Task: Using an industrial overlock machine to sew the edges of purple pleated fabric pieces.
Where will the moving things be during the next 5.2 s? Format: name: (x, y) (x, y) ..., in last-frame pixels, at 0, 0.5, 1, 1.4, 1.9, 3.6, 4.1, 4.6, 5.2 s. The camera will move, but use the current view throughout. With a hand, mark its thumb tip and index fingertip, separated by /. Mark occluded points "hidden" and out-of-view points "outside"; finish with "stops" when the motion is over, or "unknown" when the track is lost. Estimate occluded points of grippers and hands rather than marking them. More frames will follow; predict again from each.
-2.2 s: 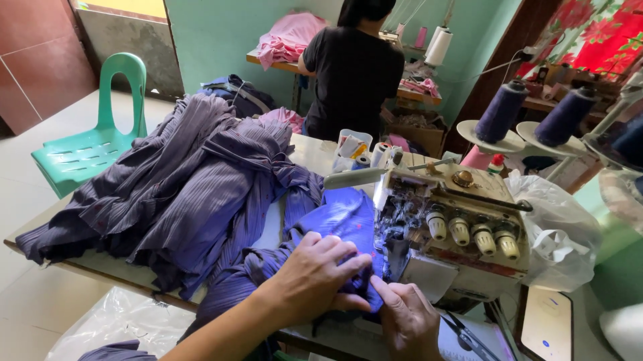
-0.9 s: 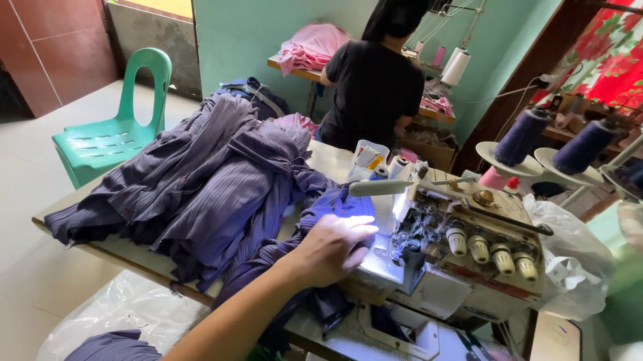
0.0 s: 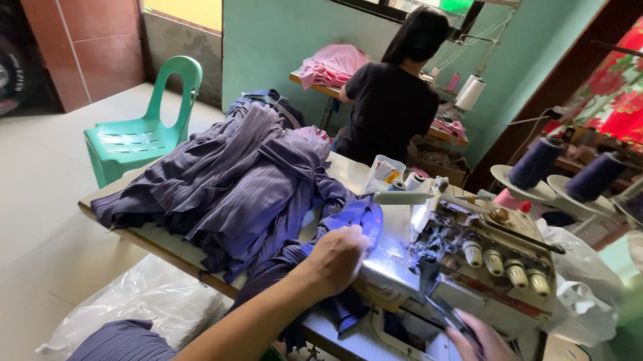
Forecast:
purple ribbed garment piece: (321, 246) (323, 303) outside (147, 349) outside stops
black thread snips: (450, 318) outside stops
left hand: (363, 247)/(360, 256) (333, 298)/(340, 292) outside/(4, 353) (35, 229)/(50, 226) outside outside outside outside outside
right hand: (451, 330)/(455, 313) (361, 345)/(368, 293) outside (240, 319)/(228, 301) outside unknown

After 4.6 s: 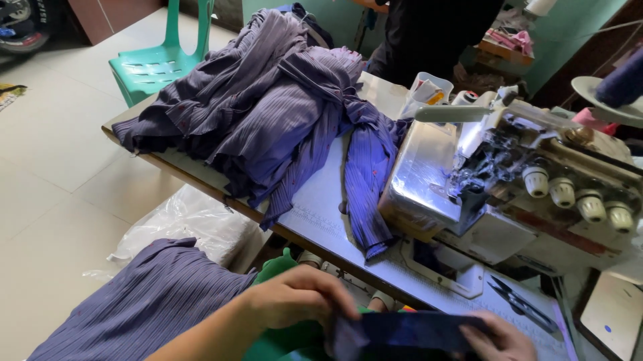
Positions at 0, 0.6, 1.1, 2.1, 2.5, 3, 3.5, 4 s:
narrow purple fabric band: (412, 333) (405, 314) (408, 314) (402, 317) (418, 307) (434, 277) (464, 216) (474, 203)
left hand: (331, 308)/(355, 314) (409, 308)/(404, 306) (415, 299)/(415, 297) (414, 296)/(414, 271) (406, 312)/(411, 305) (397, 277)/(406, 271) (436, 198)/(434, 200) (449, 209)/(452, 199)
right hand: (462, 324)/(456, 323) (417, 306)/(407, 300) (419, 304)/(408, 292) (418, 304)/(408, 298) (452, 291)/(441, 286) (481, 277)/(479, 267) (484, 227)/(499, 217) (491, 216)/(512, 209)

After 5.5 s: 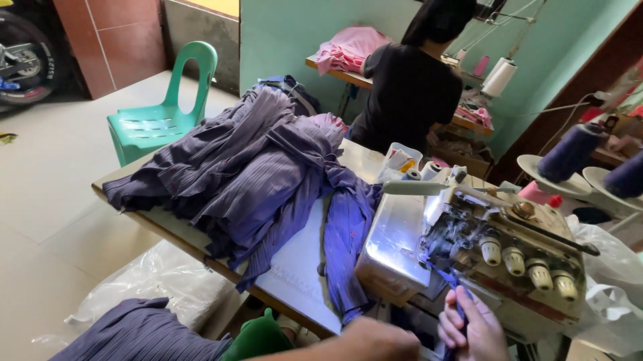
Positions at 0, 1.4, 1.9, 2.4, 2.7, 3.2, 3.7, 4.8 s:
purple ribbed garment piece with red dots: (348, 236) (316, 276) (359, 298) (384, 273) (379, 260) (380, 251) (375, 251) (365, 267)
black thread snips: (452, 286) outside stops
left hand: (396, 352)/(400, 352) (270, 238)/(292, 227) (384, 248)/(363, 248) (389, 233)/(384, 209) (408, 262)/(414, 256) (414, 227)/(417, 223) (382, 322)/(383, 321) (407, 346)/(426, 344)
right hand: (459, 288)/(447, 300) (367, 329)/(352, 322) (388, 315)/(377, 291) (423, 302)/(408, 291) (416, 323)/(430, 295) (418, 296)/(424, 270) (405, 301)/(416, 275) (421, 353)/(431, 344)

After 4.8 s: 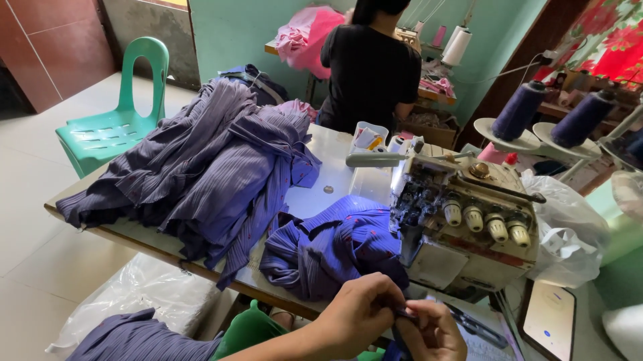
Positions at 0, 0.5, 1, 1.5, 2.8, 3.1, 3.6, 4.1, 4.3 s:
narrow purple fabric band: (402, 326) (394, 323) (395, 319) (401, 318) (395, 327) (394, 321) (391, 316) (388, 327) (408, 327)
left hand: (383, 313)/(400, 308) (390, 307)/(406, 279) (395, 309)/(395, 292) (387, 309)/(394, 311) (381, 309)/(370, 317) (395, 328)/(393, 321) (368, 302)/(364, 296) (372, 312)/(371, 311) (380, 319)/(389, 334)
right hand: (398, 317)/(406, 307) (403, 309)/(402, 304) (419, 295)/(414, 293) (422, 291)/(415, 287) (405, 307)/(407, 310) (404, 311)/(403, 316) (433, 303)/(430, 305) (409, 317)/(415, 314) (420, 320)/(422, 323)

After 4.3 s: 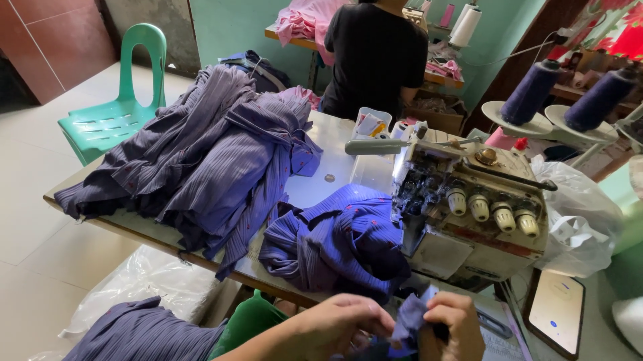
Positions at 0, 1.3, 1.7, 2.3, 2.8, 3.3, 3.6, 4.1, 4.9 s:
purple ribbed garment piece with red dots: (337, 239) (337, 239) (337, 239) (337, 239) (337, 239) (337, 239) (337, 239) (342, 253) (338, 247)
narrow purple fabric band: (410, 321) (374, 322) (383, 331) (380, 324) (383, 320) (380, 311) (377, 289) (382, 255) (379, 255)
left hand: (381, 312)/(390, 327) (389, 302)/(380, 305) (392, 312)/(385, 312) (395, 336)/(390, 310) (378, 304)/(379, 302) (371, 299)/(369, 295) (378, 278)/(379, 271) (394, 226)/(392, 224) (389, 227)/(381, 222)
right hand: (422, 314)/(424, 317) (396, 323)/(391, 316) (398, 319)/(393, 318) (398, 316)/(400, 314) (388, 326)/(385, 324) (389, 320)/(396, 329) (393, 301)/(400, 294) (380, 271)/(392, 272) (396, 255)/(404, 232)

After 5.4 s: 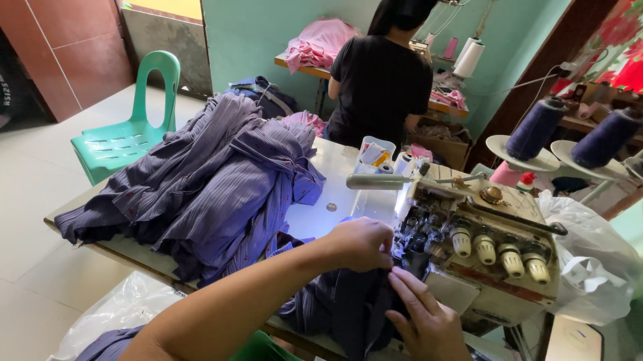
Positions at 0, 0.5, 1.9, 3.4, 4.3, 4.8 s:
purple ribbed garment piece with red dots: (337, 291) (342, 287) (344, 284) (353, 280) (352, 272) (339, 266)
narrow purple fabric band: (380, 296) (373, 282) (380, 289) (384, 285) (385, 277) (383, 269)
left hand: (392, 263)/(386, 255) (389, 253)/(399, 251) (362, 267)/(376, 250) (393, 237)/(383, 235) (394, 245)/(396, 228) (396, 313)/(380, 275)
right hand: (389, 309)/(392, 276) (388, 306)/(396, 275) (390, 305)/(397, 274) (394, 302)/(396, 275) (396, 297)/(401, 266) (403, 298)/(403, 267)

